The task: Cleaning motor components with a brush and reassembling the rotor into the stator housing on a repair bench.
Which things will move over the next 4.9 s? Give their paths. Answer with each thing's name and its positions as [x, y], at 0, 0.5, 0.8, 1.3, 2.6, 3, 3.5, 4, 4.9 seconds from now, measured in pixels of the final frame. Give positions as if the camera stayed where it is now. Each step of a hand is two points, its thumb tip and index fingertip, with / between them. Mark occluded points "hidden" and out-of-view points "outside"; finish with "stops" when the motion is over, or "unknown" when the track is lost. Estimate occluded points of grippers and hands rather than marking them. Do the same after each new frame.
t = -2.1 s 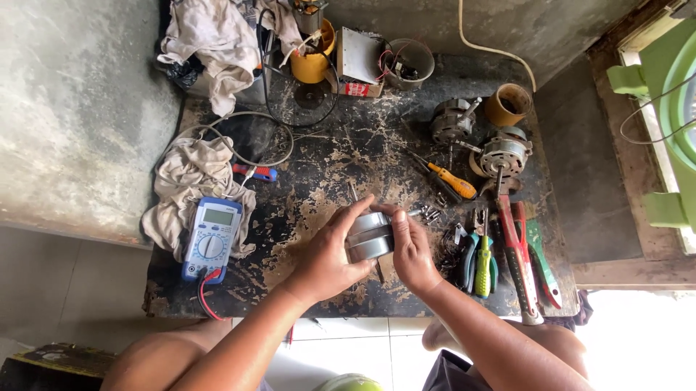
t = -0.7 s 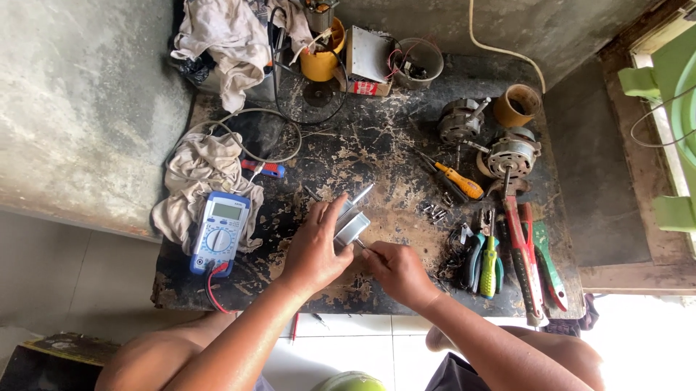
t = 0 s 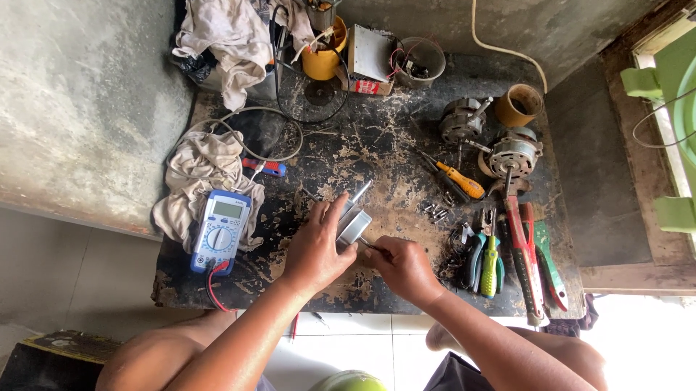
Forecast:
silver fan motor: [350, 224] [351, 222] [351, 222] [346, 217] [328, 244] [324, 243] [327, 248] [325, 253] [327, 256]
red-handled claw hammer: [519, 244] [519, 244] [519, 244] [517, 228] [449, 322] [397, 344] [442, 311] [533, 254] [532, 297]
left hand: [351, 244]/[343, 193] [365, 242]/[342, 195] [368, 240]/[342, 194] [356, 233]/[339, 202] [320, 234]/[314, 213] [317, 237]/[317, 209] [325, 240]/[317, 214] [328, 246]/[314, 216] [340, 263]/[322, 220]
right hand: [369, 251]/[369, 257] [374, 234]/[373, 232] [375, 234]/[372, 229] [509, 235]/[514, 229] [438, 301]/[445, 280] [397, 308]/[389, 285] [430, 286]/[437, 259] [530, 245]/[536, 235] [354, 266]/[363, 279]

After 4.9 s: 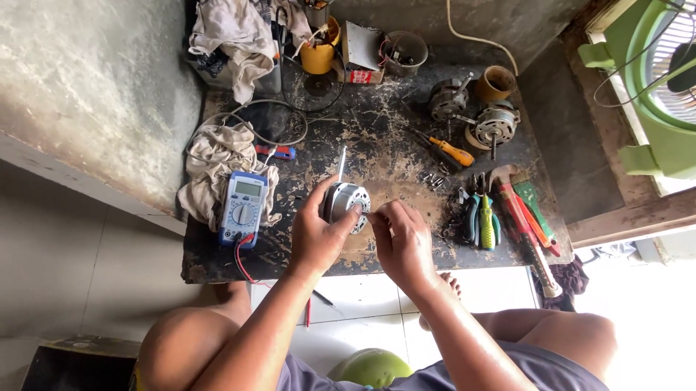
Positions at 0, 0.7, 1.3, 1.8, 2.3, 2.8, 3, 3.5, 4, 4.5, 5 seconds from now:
silver fan motor: [347, 206] [348, 205] [359, 222] [368, 242] [378, 232] [375, 226] [358, 215] [348, 202] [345, 192] [339, 194] [339, 201]
red-handled claw hammer: [520, 220] [520, 220] [520, 220] [520, 220] [520, 220] [520, 220] [520, 220] [516, 207] [450, 225] [430, 243] [502, 208]
left hand: [360, 207]/[339, 177] [346, 196]/[340, 182] [345, 197]/[370, 216] [350, 198]/[369, 235] [400, 268]/[372, 202] [395, 242]/[378, 207] [370, 202]/[352, 193] [342, 182]/[335, 185] [344, 179]/[330, 178] [339, 186]/[332, 182] [343, 187]/[325, 185]
right hand: [370, 214]/[379, 224] [395, 216]/[385, 214] [387, 243]/[398, 190] [376, 264]/[377, 214] [381, 261]/[392, 202] [413, 226]/[427, 185] [502, 210]/[513, 202] [504, 204]/[515, 202] [435, 234]/[442, 233] [416, 251]/[416, 238] [493, 210]/[502, 203]

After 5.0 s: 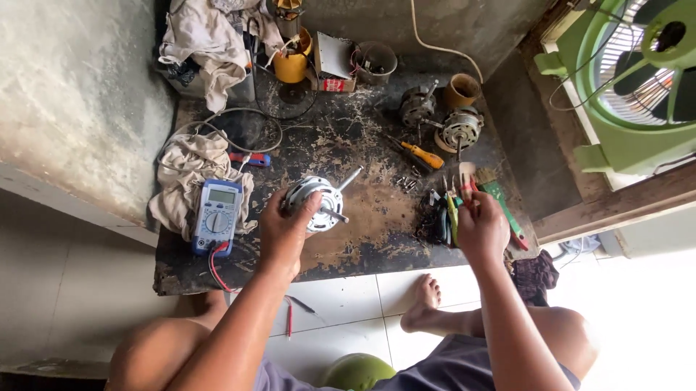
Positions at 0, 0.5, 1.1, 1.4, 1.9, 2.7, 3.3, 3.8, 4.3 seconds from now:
silver fan motor: [314, 204] [313, 201] [318, 205] [322, 204] [325, 204] [336, 222] [341, 224] [344, 215] [343, 217]
red-handled claw hammer: [471, 205] [478, 218] stops
left hand: [316, 190]/[300, 189] [334, 203]/[300, 187] [341, 214]/[308, 192] [344, 212]/[312, 189] [345, 217]/[313, 187] [308, 193]/[343, 220] [314, 211]/[329, 217] [323, 199]/[343, 206] [319, 197]/[342, 199]
right hand: [464, 207]/[472, 201] [415, 211]/[413, 207] [355, 234]/[358, 256] [355, 234]/[364, 256] [363, 233]/[359, 265] [339, 258]/[361, 201] [331, 254]/[367, 200] [335, 241]/[359, 196] [333, 243]/[359, 197]

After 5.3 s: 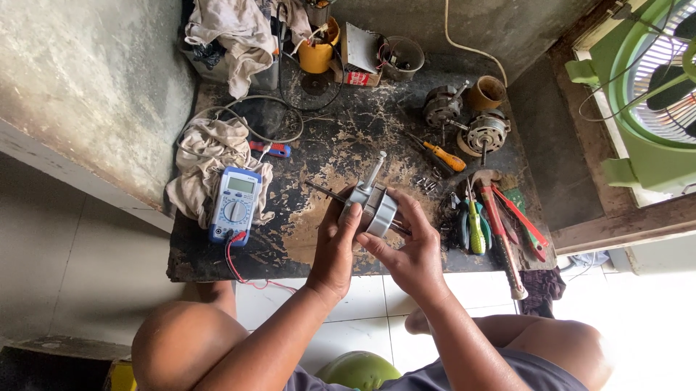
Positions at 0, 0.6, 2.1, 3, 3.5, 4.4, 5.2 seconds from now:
silver fan motor: [370, 210] [370, 208] [355, 199] [343, 189] [335, 188] [333, 184] [341, 188]
red-handled claw hammer: [496, 225] [496, 225] [496, 225] [495, 218] [477, 208] [442, 233] [501, 227]
left hand: [356, 203]/[356, 181] [365, 203]/[358, 189] [372, 216]/[339, 176] [345, 185]/[324, 172] [339, 186]/[316, 173] [332, 189]/[315, 172] [358, 193]/[321, 171]
right hand: [355, 239]/[386, 189] [357, 239]/[389, 187] [382, 228]/[386, 238] [484, 217]/[493, 217] [462, 221]/[467, 225] [432, 246]/[431, 232] [403, 207]/[397, 206]

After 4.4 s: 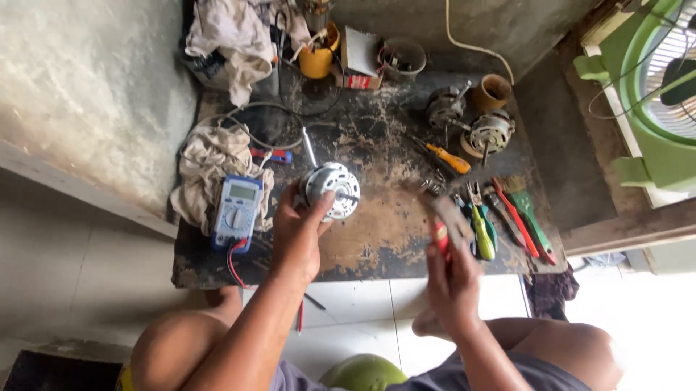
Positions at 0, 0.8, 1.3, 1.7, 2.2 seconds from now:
silver fan motor: [331, 191] [339, 195] [338, 198] [343, 199] [344, 204]
red-handled claw hammer: [442, 239] [503, 232] stops
left hand: [328, 196]/[313, 179] [355, 200]/[320, 178] [357, 212]/[319, 180] [362, 215]/[324, 180] [359, 220]/[332, 184]
right hand: [433, 251]/[432, 238] [404, 212]/[398, 211] [368, 218]/[372, 236] [377, 221]/[382, 243] [370, 228]/[379, 241]

